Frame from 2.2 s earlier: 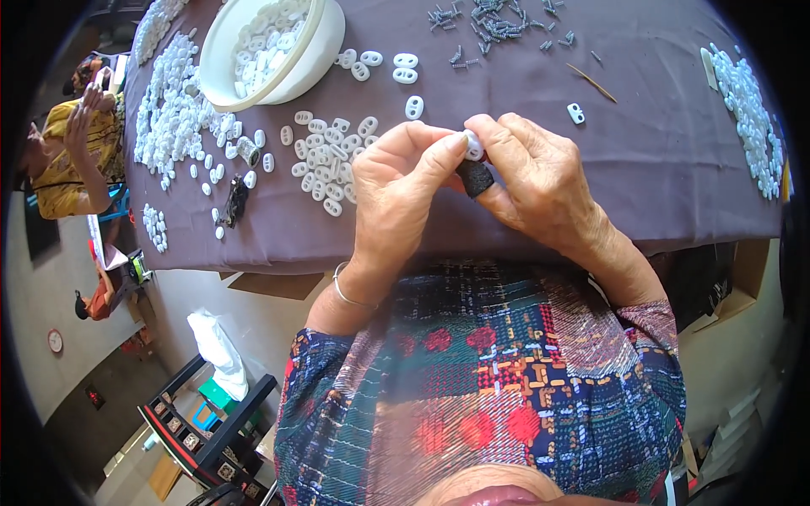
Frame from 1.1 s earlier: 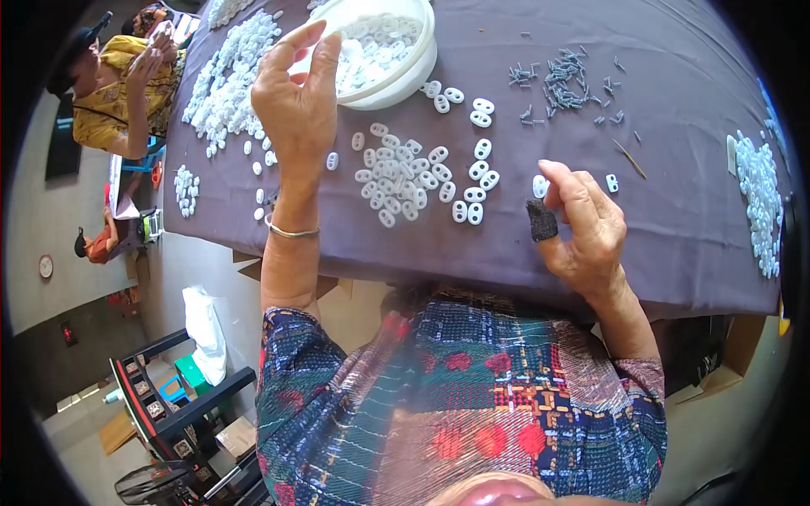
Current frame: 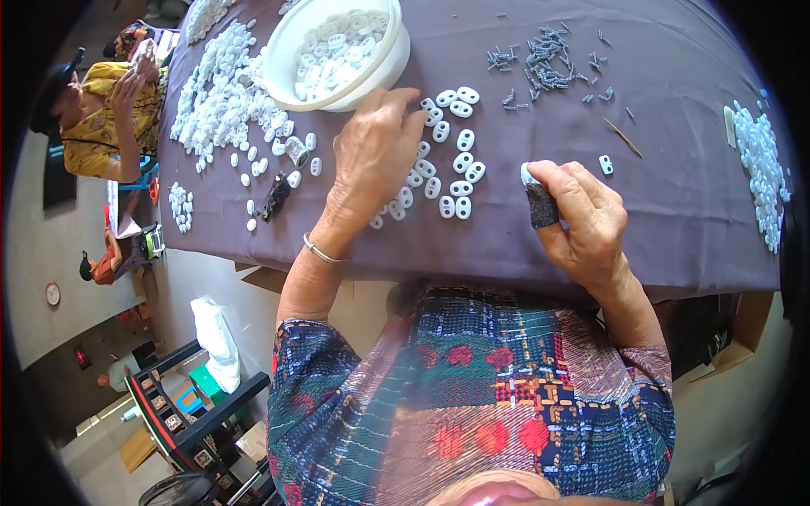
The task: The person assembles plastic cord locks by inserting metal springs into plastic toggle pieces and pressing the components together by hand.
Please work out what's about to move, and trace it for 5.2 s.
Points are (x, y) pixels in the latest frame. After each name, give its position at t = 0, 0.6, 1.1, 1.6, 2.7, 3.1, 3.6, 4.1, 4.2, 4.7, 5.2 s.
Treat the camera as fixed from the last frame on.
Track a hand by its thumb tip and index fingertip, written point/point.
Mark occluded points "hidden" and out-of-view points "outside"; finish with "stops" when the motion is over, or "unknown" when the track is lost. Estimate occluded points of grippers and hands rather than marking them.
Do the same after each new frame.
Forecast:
white oval cord lock housing: hidden hidden hidden (543, 173) (548, 137) (555, 134) (530, 163) (539, 156) stops
small white plastic plunger: hidden (441, 119) (449, 133) (509, 203) (532, 184) (532, 180) (540, 187) (523, 187) (517, 189) (533, 191) (515, 180)
black fabric thumb sleeve: (540, 204) (535, 206) (544, 190) (582, 170) (570, 149) (577, 148) (546, 179) (562, 159) (559, 160) (529, 116) (571, 157)
left hand: (418, 116)/(408, 98) (439, 121)/(431, 114) (443, 137)/(441, 128) (501, 210)/(505, 199) (528, 192)/(524, 180) (528, 185)/(526, 173) (525, 191)/(527, 178) (516, 190)/(513, 174) (513, 192)/(509, 176) (528, 199)/(525, 183) (513, 186)/(505, 171)
right hand: (544, 193)/(538, 163) (537, 197)/(531, 165) (550, 182)/(541, 150) (598, 181)/(579, 141) (559, 136)/(549, 125) (567, 136)/(553, 127) (560, 178)/(544, 153) (581, 164)/(556, 130) (579, 162)/(552, 130) (543, 115)/(531, 97) (584, 159)/(563, 132)

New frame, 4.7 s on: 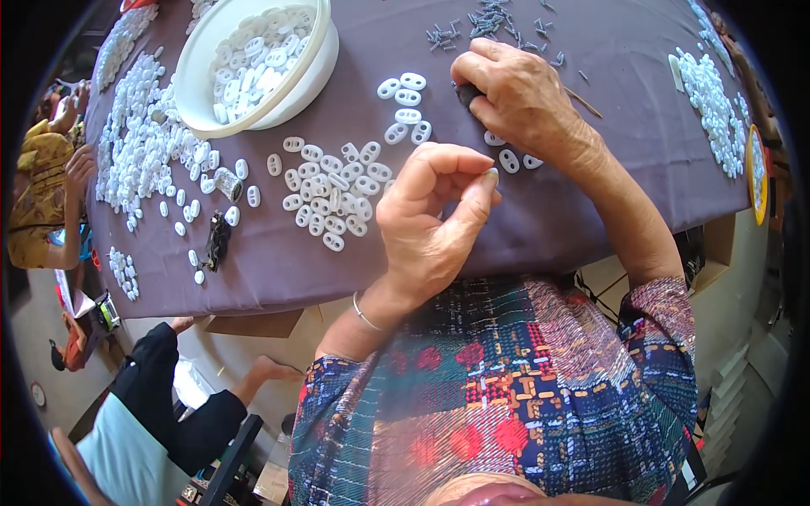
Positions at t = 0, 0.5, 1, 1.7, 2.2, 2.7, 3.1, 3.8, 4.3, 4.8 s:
small white plastic plunger: (494, 175) (473, 168) (457, 159) (505, 119) (512, 128) (495, 150) (490, 156) (485, 160) (486, 158) (494, 145)
small metal spring: hidden (463, 112) (463, 112) (463, 112) (473, 108) (493, 151) (494, 152) (493, 154) (493, 155) (493, 146)
black fabric thumb sleeve: (468, 95) (526, 132) (488, 175) (526, 130) (536, 139) (519, 159) (516, 164) (508, 171) (509, 170) (521, 153)
left hand: (489, 184)/(483, 168) (471, 174)/(460, 160) (445, 161)/(442, 147) (428, 128)/(418, 115) (451, 117)/(445, 105) (474, 162)/(458, 137) (480, 167)/(463, 136) (479, 169)/(462, 139) (482, 167)/(466, 134) (474, 164)/(463, 137)
right hand: (484, 92)/(468, 75) (540, 130)/(516, 107) (491, 168)/(474, 148) (532, 134)/(511, 116) (538, 135)/(517, 122) (515, 150)/(500, 148) (509, 156)/(495, 151) (513, 165)/(492, 156) (515, 162)/(492, 155) (533, 158)/(505, 152)

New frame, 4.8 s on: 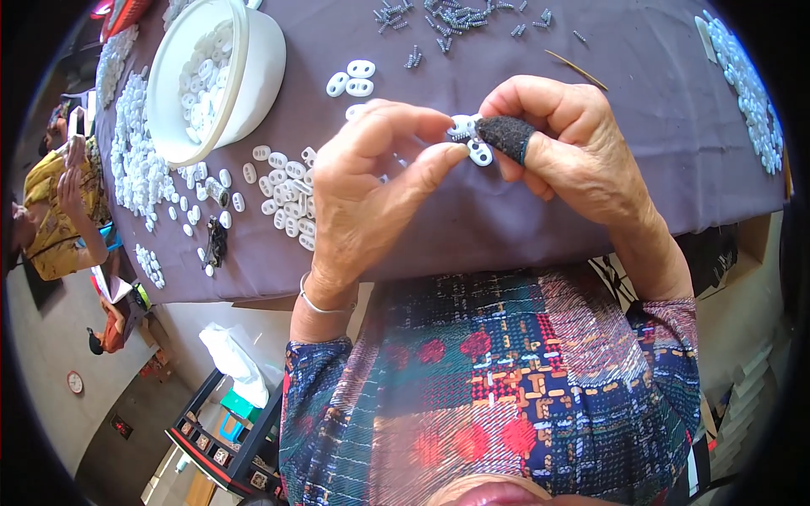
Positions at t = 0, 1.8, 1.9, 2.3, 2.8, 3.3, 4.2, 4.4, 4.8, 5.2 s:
white oval cord lock housing: (480, 153) (465, 140) (458, 141) (435, 156) (439, 158) (440, 161) (451, 165) stops
small white plastic plunger: (472, 128) (485, 105) (482, 110) (468, 139) (469, 142) (469, 146) (462, 152) stops
small metal spring: (457, 135) (470, 114) (468, 119) (455, 151) (458, 151) (459, 156) hidden hidden hidden hidden
black fabric thumb sleeve: (506, 135) (520, 119) (519, 122) (500, 151) (501, 155) (500, 159) (493, 165) stops
left hand: (450, 151)/(435, 121) (470, 151)/(457, 126) (459, 150)/(450, 128) (420, 158)/(424, 143) (427, 159)/(428, 145) (430, 163)/(429, 147) (441, 169)/(436, 151) (443, 169)/(437, 152) stops
right hand: (520, 141)/(486, 134) (521, 120)/(487, 103) (518, 125)/(486, 110) (509, 154)/(482, 140) (506, 151)/(483, 138) (508, 156)/(484, 145) (502, 162)/(481, 151) (500, 159)/(481, 151) (497, 155)/(478, 152) (494, 155)/(477, 155)

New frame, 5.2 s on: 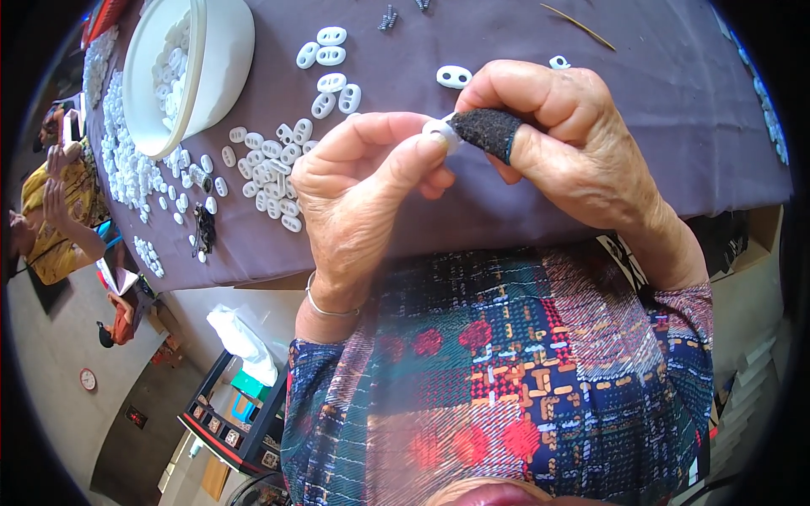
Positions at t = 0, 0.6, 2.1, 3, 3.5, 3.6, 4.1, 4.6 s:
white oval cord lock housing: (439, 134) (444, 115) (452, 133) (457, 139) (459, 133) (453, 132) (300, 108) hidden
black fabric thumb sleeve: (486, 132) (491, 121) (462, 170) (465, 179) (467, 176) (463, 175) (496, 157) (483, 122)
left hand: (431, 139)/(426, 124) (443, 123)/(433, 109) (438, 137)/(437, 127) (443, 143)/(439, 137) (447, 140)/(443, 133) (446, 140)/(442, 134) (278, 118)/(281, 103) (184, 89)/(166, 87)
right hand: (489, 119)/(469, 119) (488, 110)/(471, 106) (471, 150)/(465, 115) (472, 166)/(467, 128) (478, 163)/(468, 128) (477, 165)/(466, 132) (483, 141)/(460, 83) (496, 117)/(471, 97)

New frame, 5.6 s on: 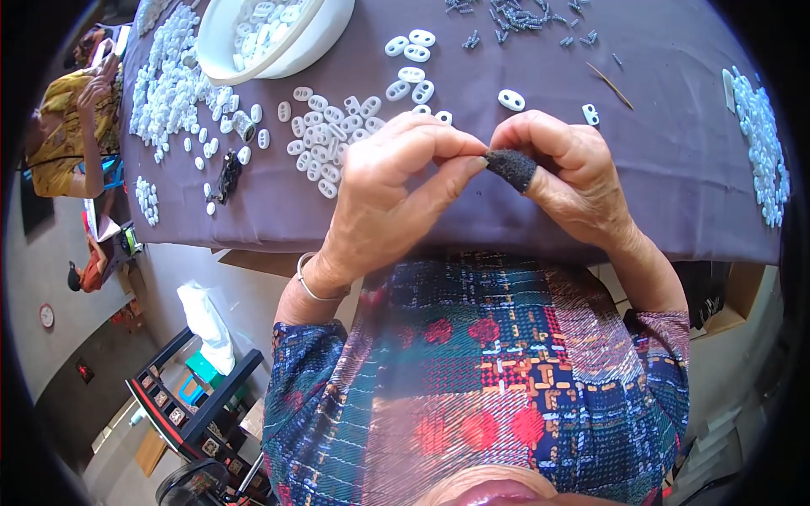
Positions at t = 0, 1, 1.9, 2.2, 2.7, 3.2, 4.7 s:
black fabric thumb sleeve: (511, 168) (465, 144) (457, 146) (456, 145) (468, 137) (484, 151) (510, 161)
left hand: (465, 164)/(470, 149) (463, 170)/(451, 154) (428, 163)/(437, 144) (420, 163)/(435, 143) (449, 157)/(446, 140) (473, 176)/(470, 158) (499, 175)/(494, 171)
right hand: (495, 164)/(500, 148) (499, 165)/(497, 152) (503, 152)/(505, 142) (502, 157)/(509, 151) (490, 179)/(500, 148) (495, 182)/(497, 160) (513, 185)/(532, 172)

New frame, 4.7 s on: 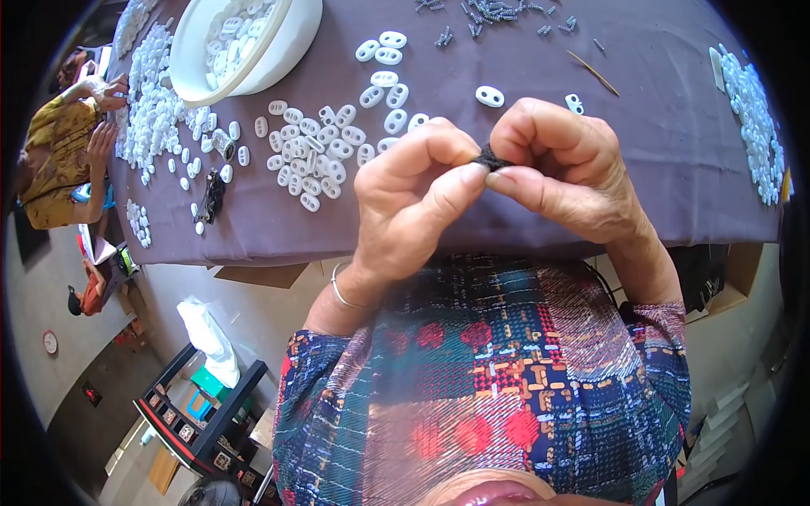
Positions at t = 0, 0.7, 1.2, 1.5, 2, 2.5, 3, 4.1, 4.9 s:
black fabric thumb sleeve: (489, 161) (483, 144) (485, 140) (485, 128) (489, 137) (493, 145) (495, 178) (492, 169) (501, 161)
left hand: (479, 176)/(473, 172) (483, 167)/(487, 168) (486, 172)/(498, 172) (488, 160)/(479, 139) (460, 138)/(481, 119) (403, 145)/(395, 127) (449, 193)/(447, 180) (465, 182)/(453, 149) (492, 184)/(477, 164)
right hand: (494, 186)/(512, 170) (512, 125)/(504, 109) (510, 129)/(499, 106) (505, 130)/(499, 90) (499, 124)/(497, 80) (496, 135)/(501, 108) (495, 173)/(517, 172) (488, 162)/(491, 139) (503, 153)/(501, 122)

